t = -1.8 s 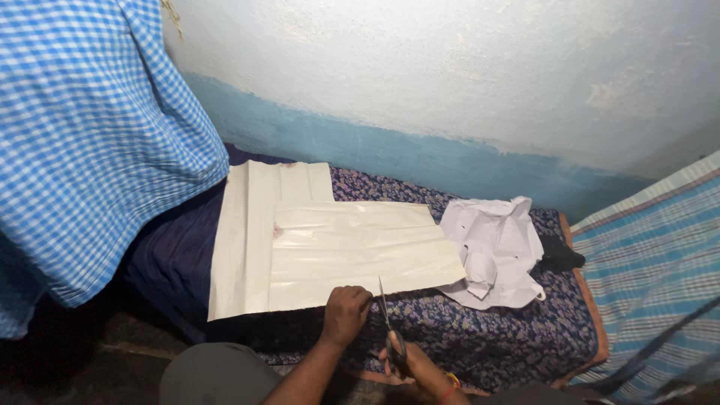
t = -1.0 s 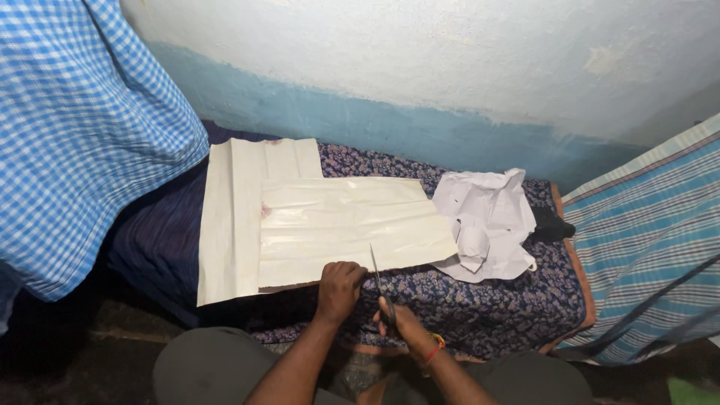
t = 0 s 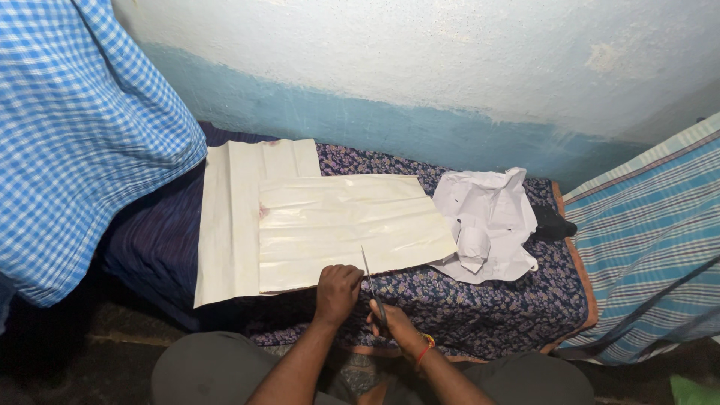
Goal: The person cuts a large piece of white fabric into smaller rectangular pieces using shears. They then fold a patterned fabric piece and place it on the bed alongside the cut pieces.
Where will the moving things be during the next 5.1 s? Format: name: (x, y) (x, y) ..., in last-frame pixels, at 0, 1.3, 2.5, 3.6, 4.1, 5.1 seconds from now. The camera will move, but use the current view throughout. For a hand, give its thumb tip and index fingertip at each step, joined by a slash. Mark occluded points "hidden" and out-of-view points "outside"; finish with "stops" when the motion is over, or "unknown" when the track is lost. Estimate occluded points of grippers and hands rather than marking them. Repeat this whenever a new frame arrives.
black-handled scissors: (372, 289) (372, 289) (372, 285) (363, 282) stops
left hand: (361, 279)/(362, 274) (359, 281)/(359, 276) (358, 282)/(360, 277) (357, 289)/(358, 283) (350, 288)/(322, 248) (349, 290)/(326, 243)
right hand: (374, 301)/(370, 322) (370, 302)/(375, 324) (370, 296)/(375, 318) (362, 296)/(369, 318) (361, 294)/(366, 317) (359, 288)/(365, 311)

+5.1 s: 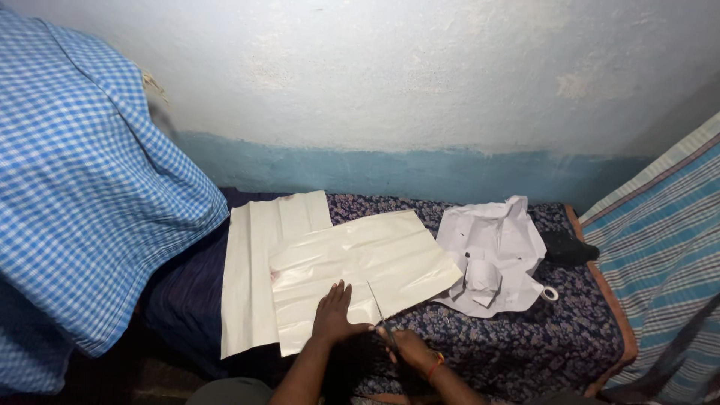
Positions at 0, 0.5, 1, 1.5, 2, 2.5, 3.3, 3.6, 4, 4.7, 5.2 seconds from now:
black-handled scissors: (382, 318) (382, 321) (380, 316) (380, 314) (379, 310) (377, 306) (375, 303) (375, 302) stops
right hand: (381, 328)/(389, 352) (378, 326)/(389, 352) (377, 319)/(385, 345) (375, 318)/(384, 345) (372, 315)/(381, 341) (371, 310)/(380, 335) (370, 304)/(379, 330) (368, 303)/(377, 327) stops

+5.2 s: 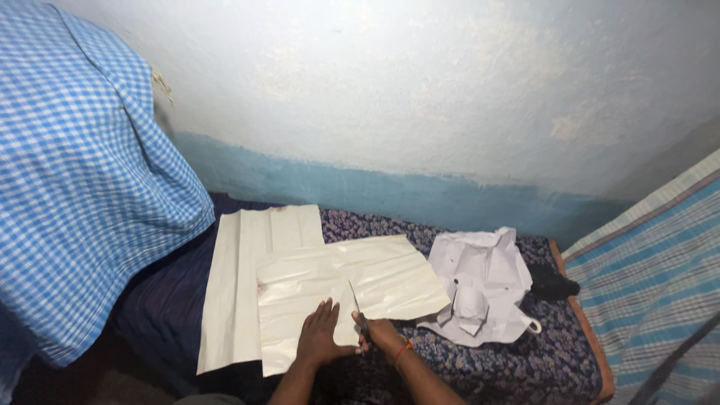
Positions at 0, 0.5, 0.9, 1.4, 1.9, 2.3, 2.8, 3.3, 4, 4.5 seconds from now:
black-handled scissors: (359, 312) (358, 308) (357, 308) (357, 305) (357, 303) (356, 301) (356, 299) (356, 295) (354, 293) (353, 289)
right hand: (353, 314)/(360, 340) (353, 310)/(360, 336) (352, 309)/(357, 331) (350, 309)/(357, 330) (350, 305)/(359, 330) (349, 304)/(358, 327) (348, 301)/(357, 325) (347, 297)/(356, 321) stops

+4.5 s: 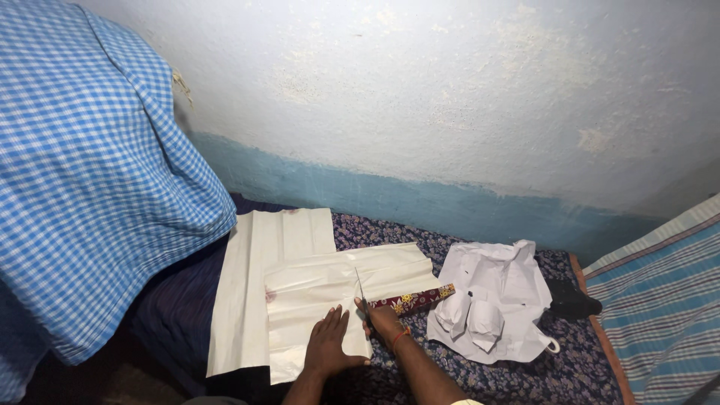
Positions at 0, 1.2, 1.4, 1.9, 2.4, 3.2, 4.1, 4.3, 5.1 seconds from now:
black-handled scissors: (362, 296) (363, 292) (364, 293) (371, 304) (371, 309) (365, 296) (364, 295) (363, 292) (359, 288)
left hand: (367, 365)/(344, 312) (369, 363)/(345, 310) (369, 364)/(345, 312) (366, 364)/(346, 314) (356, 321)/(348, 290) (361, 321)/(346, 295) stops
right hand: (356, 301)/(364, 324) (356, 293)/(364, 316) (356, 294)/(363, 316) (367, 307)/(374, 337) (367, 308)/(373, 338) (358, 298)/(367, 324) (357, 298)/(367, 321) (356, 296)/(367, 320) (353, 291)/(364, 315)

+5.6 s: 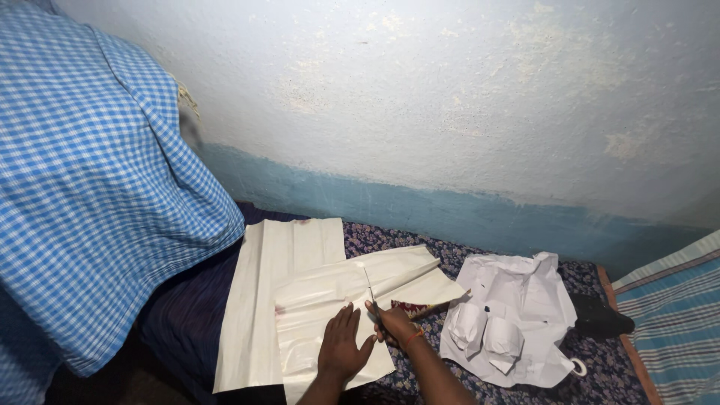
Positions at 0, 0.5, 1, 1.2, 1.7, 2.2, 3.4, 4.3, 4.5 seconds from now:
black-handled scissors: (372, 299) (394, 342) (450, 355) (465, 363) (468, 365) (476, 368) (438, 368) (426, 340) (429, 335)
glossy cream sheet with maroon patterned underside: (359, 307) (361, 308) (363, 312) (364, 310) (373, 321) (374, 328) (370, 256) (358, 295) (356, 293)
left hand: (373, 338)/(355, 309) (372, 332)/(356, 306) (412, 360)/(406, 318) (407, 339)/(408, 331) (407, 365)/(409, 356) (364, 322)/(357, 306) (353, 237)/(349, 239) (374, 310)/(386, 318) (373, 322)/(386, 333)
right hand: (365, 302)/(377, 329) (398, 352)/(405, 383) (443, 370)/(436, 385) (458, 379)/(450, 395) (464, 390)/(454, 401) (460, 384)/(460, 393) (433, 387)/(431, 403) (423, 357)/(421, 377) (420, 351)/(422, 371)

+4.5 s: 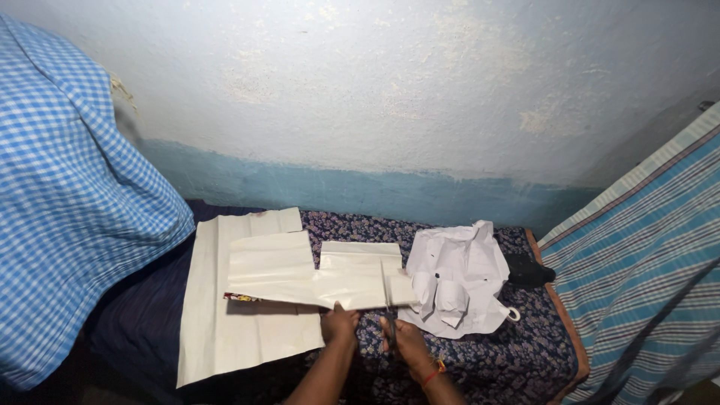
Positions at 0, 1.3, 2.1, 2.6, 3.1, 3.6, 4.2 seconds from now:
black-handled scissors: (388, 304) (406, 265) (432, 259) (407, 250) (400, 226) (406, 222) (431, 291)
glossy cream sheet with maroon patterned underside: (318, 277) (329, 294) (329, 301) (331, 300) (338, 294) (339, 284) (335, 283)
left hand: (337, 302)/(350, 310) (336, 311)/(325, 290) (338, 322)/(328, 295) (341, 319)/(331, 294) (324, 298)/(306, 280) (327, 297)/(306, 276) (338, 321)/(325, 298)
right hand: (381, 319)/(385, 338) (393, 285)/(411, 291) (414, 274)/(430, 286) (402, 265)/(418, 267) (404, 244)/(413, 242) (406, 237)/(419, 231) (422, 287)/(419, 288)

